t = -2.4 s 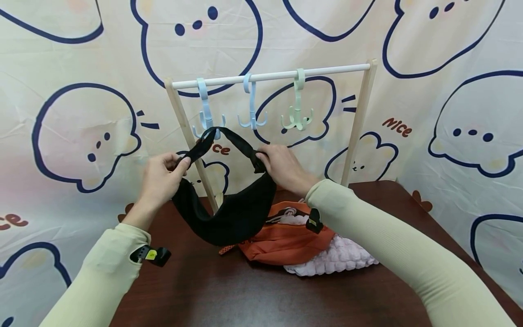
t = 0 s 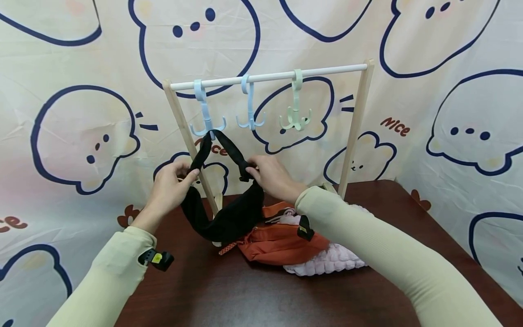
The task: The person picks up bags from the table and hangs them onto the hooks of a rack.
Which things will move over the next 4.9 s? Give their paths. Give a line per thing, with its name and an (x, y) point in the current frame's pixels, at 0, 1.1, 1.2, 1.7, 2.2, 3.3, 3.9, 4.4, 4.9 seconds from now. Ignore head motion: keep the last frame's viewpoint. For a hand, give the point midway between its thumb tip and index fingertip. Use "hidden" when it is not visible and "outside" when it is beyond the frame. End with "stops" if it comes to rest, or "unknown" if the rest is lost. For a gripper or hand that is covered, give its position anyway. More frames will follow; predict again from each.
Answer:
black waist bag: (226, 222) (225, 220) (226, 220) (226, 219) (228, 219) (232, 213) stops
left hand: (192, 172) (187, 172) (188, 172) (185, 172) (184, 175) (184, 184) (186, 186) (190, 191) (198, 197)
right hand: (240, 168) (240, 169) (242, 169) (247, 169) (251, 173) (261, 181) (265, 187) (268, 192) (274, 196)

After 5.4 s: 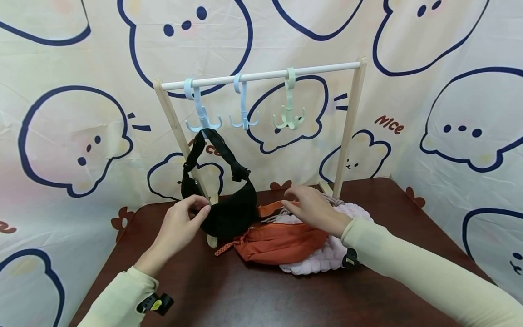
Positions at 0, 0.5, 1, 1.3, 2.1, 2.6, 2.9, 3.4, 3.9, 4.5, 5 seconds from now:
left hand: (204, 206) (215, 215) (226, 223) (231, 226) (246, 233) (249, 234) (246, 235) (243, 231) (242, 225) (239, 221) (240, 220)
right hand: (278, 199) (284, 202) (289, 203) (291, 203) (296, 205) (298, 205) (294, 205) (298, 206) (299, 207) (294, 207) (293, 208)

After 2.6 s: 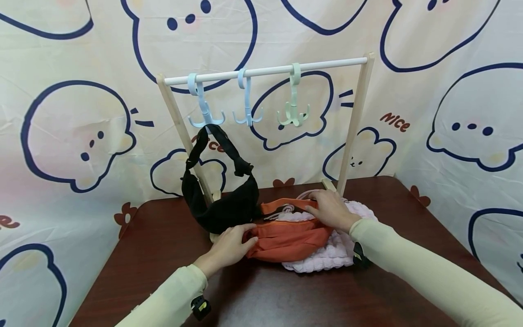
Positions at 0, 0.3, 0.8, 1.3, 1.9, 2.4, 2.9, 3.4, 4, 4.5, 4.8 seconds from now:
left hand: (252, 232) (249, 232) (245, 228) (244, 222) (242, 219) (243, 217) (243, 220) (242, 218) (240, 218) (240, 220) (240, 223)

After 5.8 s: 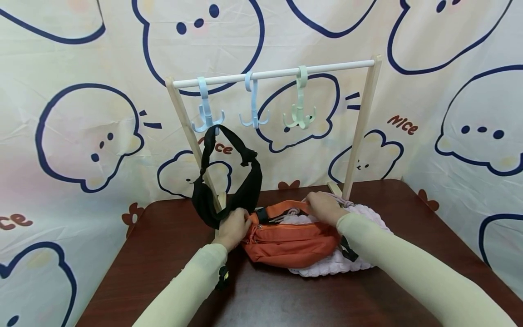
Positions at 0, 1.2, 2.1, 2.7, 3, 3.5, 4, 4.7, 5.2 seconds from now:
orange waist bag: (291, 243) (294, 245) (295, 249) (296, 251) (295, 251) (296, 253) (297, 255) stops
right hand: (301, 206) (304, 203) (305, 202) (308, 202) (307, 202) (308, 202) (308, 203) (310, 203) (314, 202)

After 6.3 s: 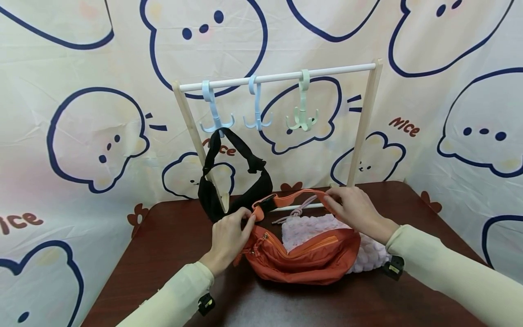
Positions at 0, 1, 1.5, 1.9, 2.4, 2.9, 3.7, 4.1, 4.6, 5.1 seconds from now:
orange waist bag: (301, 258) (301, 257) (301, 254) (299, 251) (296, 247) (294, 244) (290, 238) (288, 235) (286, 229) (283, 227)
left hand: (248, 217) (249, 213) (249, 211) (248, 208) (245, 202) (243, 198) (239, 191) (237, 187) (234, 182) (231, 178)
right hand: (319, 199) (319, 192) (320, 189) (319, 185) (318, 184) (317, 182) (313, 176) (313, 173) (311, 167) (309, 166)

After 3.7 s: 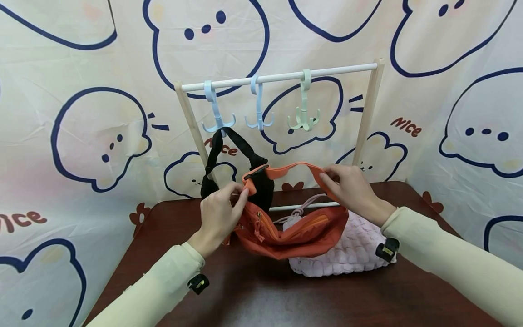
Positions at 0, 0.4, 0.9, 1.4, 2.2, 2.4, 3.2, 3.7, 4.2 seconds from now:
orange waist bag: (291, 237) (289, 234) (287, 229) (284, 226) (281, 222) (280, 221) (276, 216) (274, 211) (270, 208)
left hand: (241, 190) (239, 187) (235, 181) (232, 178) (230, 172) (229, 170) (224, 163) (219, 157) (216, 152)
right hand: (314, 176) (314, 173) (312, 167) (310, 166) (308, 161) (307, 160) (305, 154) (302, 150) (299, 147)

